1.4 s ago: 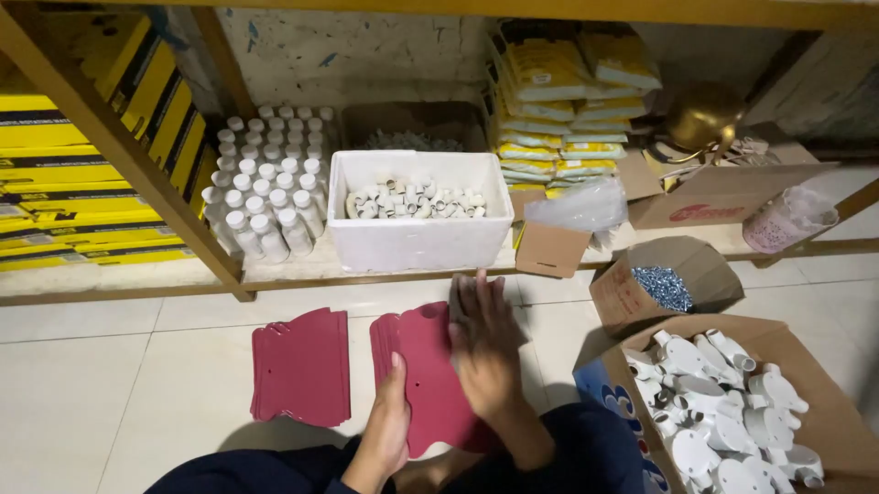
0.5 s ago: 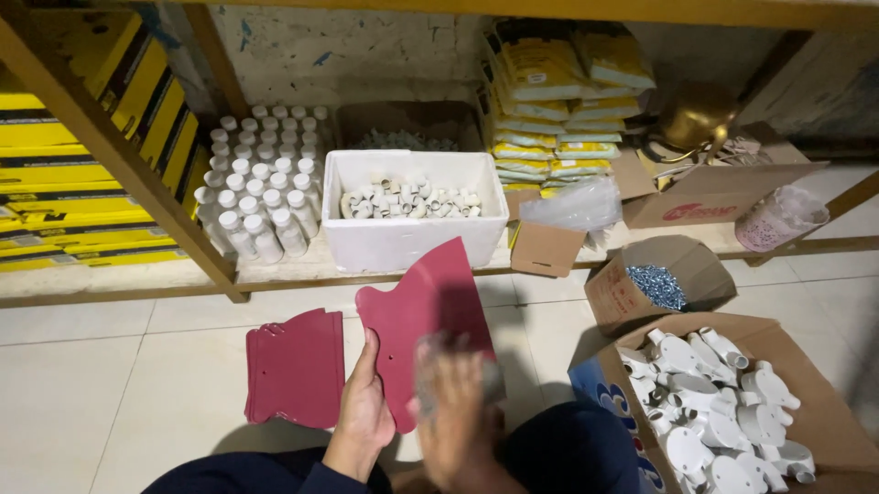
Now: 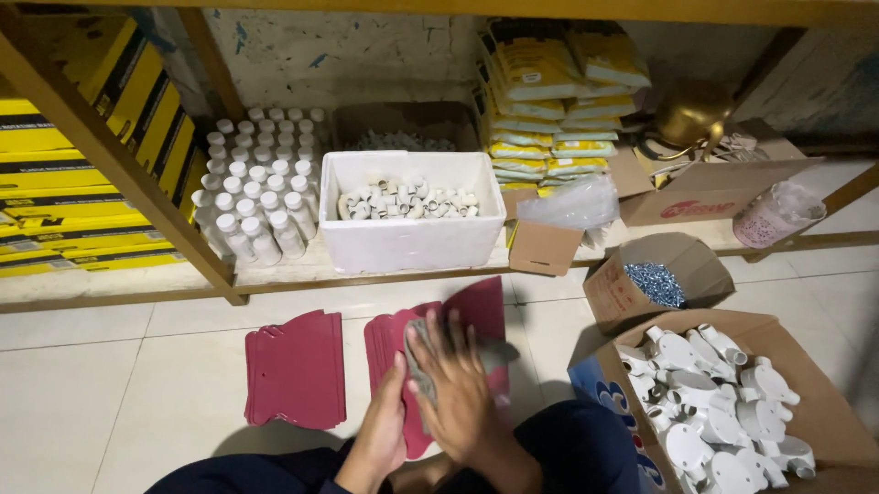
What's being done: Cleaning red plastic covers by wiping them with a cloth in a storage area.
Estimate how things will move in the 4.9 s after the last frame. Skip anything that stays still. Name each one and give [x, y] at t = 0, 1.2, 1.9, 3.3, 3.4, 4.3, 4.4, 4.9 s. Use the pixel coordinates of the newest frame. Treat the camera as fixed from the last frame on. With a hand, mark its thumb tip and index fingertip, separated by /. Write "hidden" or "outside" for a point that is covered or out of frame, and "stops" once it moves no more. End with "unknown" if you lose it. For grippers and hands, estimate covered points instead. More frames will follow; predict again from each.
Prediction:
grey wiping cloth: [450, 357] [484, 341] [475, 345] [423, 358] [415, 359] [435, 359] [426, 380] [456, 367]
red plastic cover: [450, 364] [310, 354] [294, 369] stops
red plastic cover: hidden [419, 354] [419, 354] [425, 359] [428, 353] [430, 341] [426, 326] [404, 320]
left hand: [401, 355]/[425, 334] [285, 354]/[276, 349] [281, 398]/[243, 381] [390, 351]/[391, 357] [384, 364]/[402, 351] [385, 353]/[403, 342] [371, 343]/[401, 355] [345, 334]/[372, 322]
right hand: [411, 379]/[410, 328] [476, 351]/[473, 337] [469, 352]/[472, 339] [418, 376]/[426, 343] [400, 382]/[387, 348] [413, 384]/[412, 343] [398, 410]/[388, 373] [456, 395]/[445, 359]

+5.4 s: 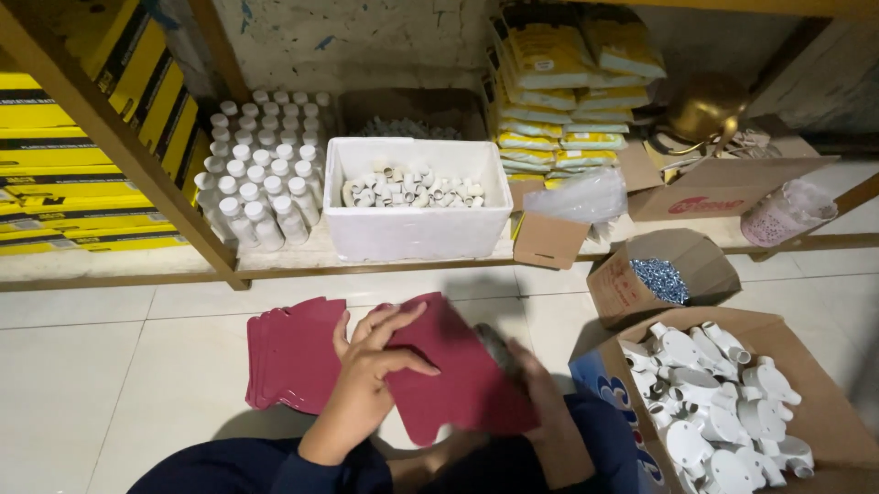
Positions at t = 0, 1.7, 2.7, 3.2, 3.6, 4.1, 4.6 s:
grey wiping cloth: [499, 351] [472, 319] [509, 365] [499, 392] [464, 380] [463, 390] [461, 389]
red plastic cover: [453, 370] [455, 338] [389, 275] [427, 334] [331, 333] [301, 357] [323, 355]
left hand: [374, 387]/[434, 376] [401, 346]/[407, 336] [356, 311]/[353, 290] [357, 345]/[356, 314] [295, 351]/[287, 325] [283, 368]/[259, 349] [353, 358]/[343, 349]
right hand: [505, 340]/[486, 342] [441, 332]/[444, 289] [528, 341]/[507, 348] [473, 345]/[468, 349] [458, 355]/[452, 360] [455, 361]/[453, 366] [455, 362]/[453, 365]

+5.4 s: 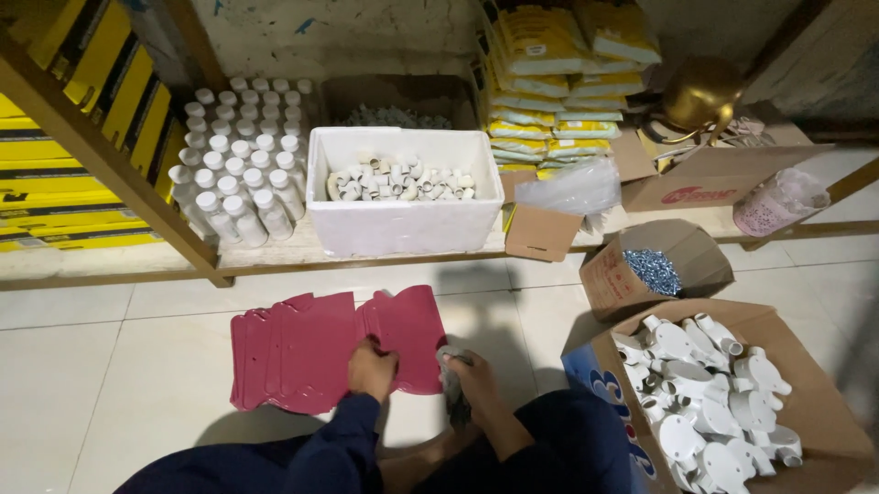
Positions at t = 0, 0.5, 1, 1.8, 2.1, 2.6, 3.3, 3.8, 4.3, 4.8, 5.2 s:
grey wiping cloth: [452, 380] [462, 375] [460, 378] [423, 343] [469, 340] [487, 353] [472, 364] [470, 361] [468, 357] [478, 346] [410, 349]
red plastic cover: [312, 353] [312, 353] [312, 353] [312, 353] [312, 353] [318, 352] [272, 351] [268, 354] [264, 353] [303, 356] [303, 356]
red plastic cover: [409, 338] [399, 342] [426, 336] [431, 372] [429, 372] [441, 366] [431, 371] [429, 371] [427, 370] [407, 399] [419, 387]
left hand: [397, 353]/[382, 357] [375, 339]/[375, 346] [403, 347]/[403, 343] [395, 355]/[412, 345] [383, 349]/[397, 343] [373, 377]/[336, 338] [327, 370]/[280, 337] [334, 374]/[297, 345] [328, 367]/[298, 340] [375, 369]/[381, 362] [367, 362]/[400, 355]
right hand: [448, 359]/[442, 361] [461, 352]/[459, 350] [461, 351]/[456, 352] [414, 355]/[407, 321] [470, 320]/[465, 331] [493, 330]/[487, 336] [477, 331]/[476, 335] [474, 331]/[472, 334] [468, 324]/[474, 331] [482, 324]/[480, 328] [398, 371]/[387, 334]

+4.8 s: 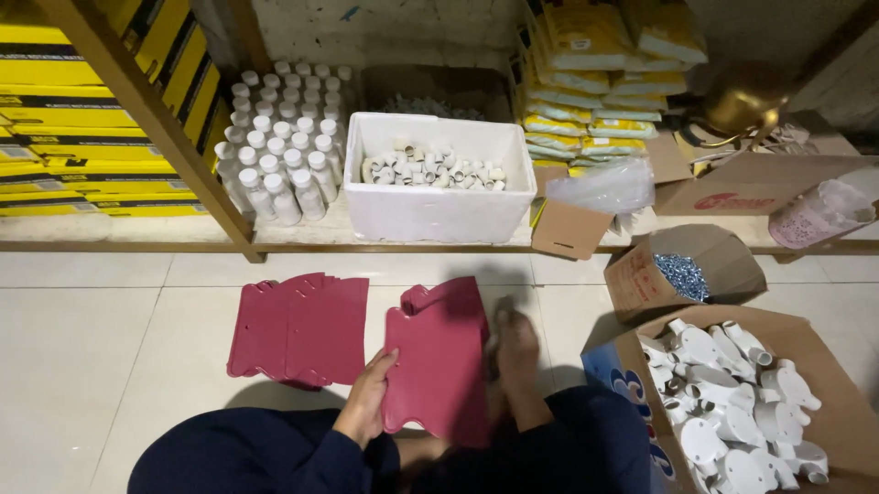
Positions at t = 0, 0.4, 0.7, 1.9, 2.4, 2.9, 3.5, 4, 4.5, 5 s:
grey wiping cloth: [497, 336] [432, 332] [441, 325] [492, 295] [477, 370] [435, 324] [476, 302] [430, 349] [496, 358] [456, 353]
red plastic cover: [435, 372] [450, 356] [456, 362] [456, 363] [441, 341] [461, 337] [467, 354] [459, 300] [436, 307] [396, 331]
left hand: [396, 350]/[401, 344] [390, 342]/[421, 338] [403, 344]/[420, 333] [394, 330]/[406, 327] [381, 317]/[399, 326] [403, 334]/[423, 329] [411, 339]/[417, 371] [387, 322]/[406, 330] [397, 327]/[401, 313] [358, 337]/[346, 322]
right hand: [503, 314]/[500, 319] [419, 352]/[410, 316] [424, 344]/[414, 313] [499, 305]/[509, 268] [476, 377]/[467, 363] [431, 346]/[427, 345] [457, 316]/[463, 277] [422, 372]/[422, 333] [520, 316]/[486, 327] [419, 334]/[427, 338]

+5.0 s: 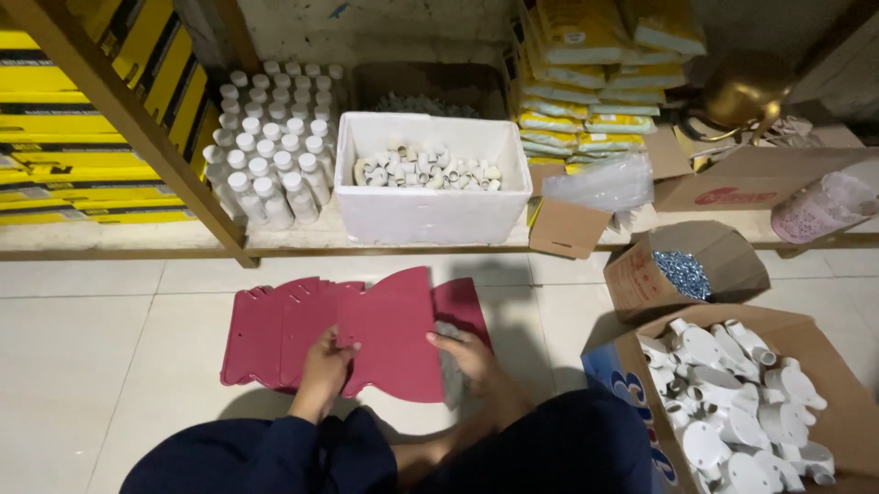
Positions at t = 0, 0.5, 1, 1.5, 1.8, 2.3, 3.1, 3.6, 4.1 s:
grey wiping cloth: [453, 357] [442, 355] [437, 358] [424, 369] [450, 352] [429, 323] [449, 312] [493, 336] [497, 299]
red plastic cover: [390, 336] [328, 333] [329, 331] [338, 338] stops
red plastic cover: [461, 313] [461, 313] [461, 313] [451, 327] [438, 338] [475, 362] [481, 347] [447, 337] [465, 375]
left hand: [355, 341]/[344, 325] [304, 344]/[287, 325] [358, 356]/[347, 325] [419, 327]/[426, 332] [395, 331]/[413, 334] [415, 346]/[444, 341] [406, 329]/[443, 314] [379, 325]/[424, 318] [414, 350]/[420, 386]
right hand: [416, 338]/[424, 341] [423, 374]/[444, 347] [427, 383]/[440, 352] [427, 388]/[429, 368] [436, 353]/[442, 336] [431, 348]/[435, 318] [434, 347]/[433, 300] [480, 349]/[491, 309] [489, 314]/[510, 268]

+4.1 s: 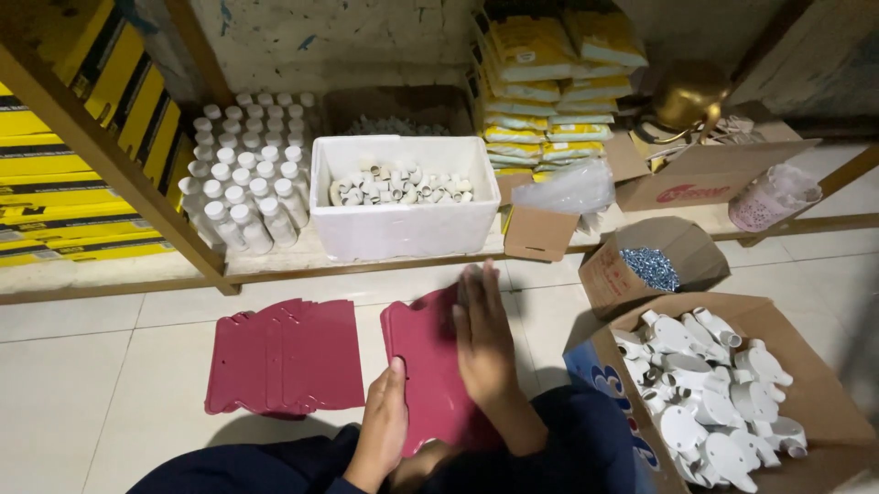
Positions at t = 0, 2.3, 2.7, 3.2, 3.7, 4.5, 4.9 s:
grey wiping cloth: [470, 302] [444, 320] [441, 347] [465, 357] [468, 350] [486, 351] [485, 352]
red plastic cover: [437, 373] [445, 361] [415, 325] [402, 321] [390, 369] [315, 359] [315, 360]
left hand: [395, 359]/[404, 394] [392, 355]/[430, 343] [350, 332]/[387, 311] [339, 328]/[375, 311] [353, 341]/[379, 336] [296, 375]/[275, 360] [317, 365]/[260, 351]
right hand: [464, 317]/[480, 271] [436, 333]/[429, 295] [423, 379]/[427, 335] [470, 358]/[471, 323] [464, 360]/[454, 347] [475, 331]/[477, 321] [476, 333]/[477, 324]

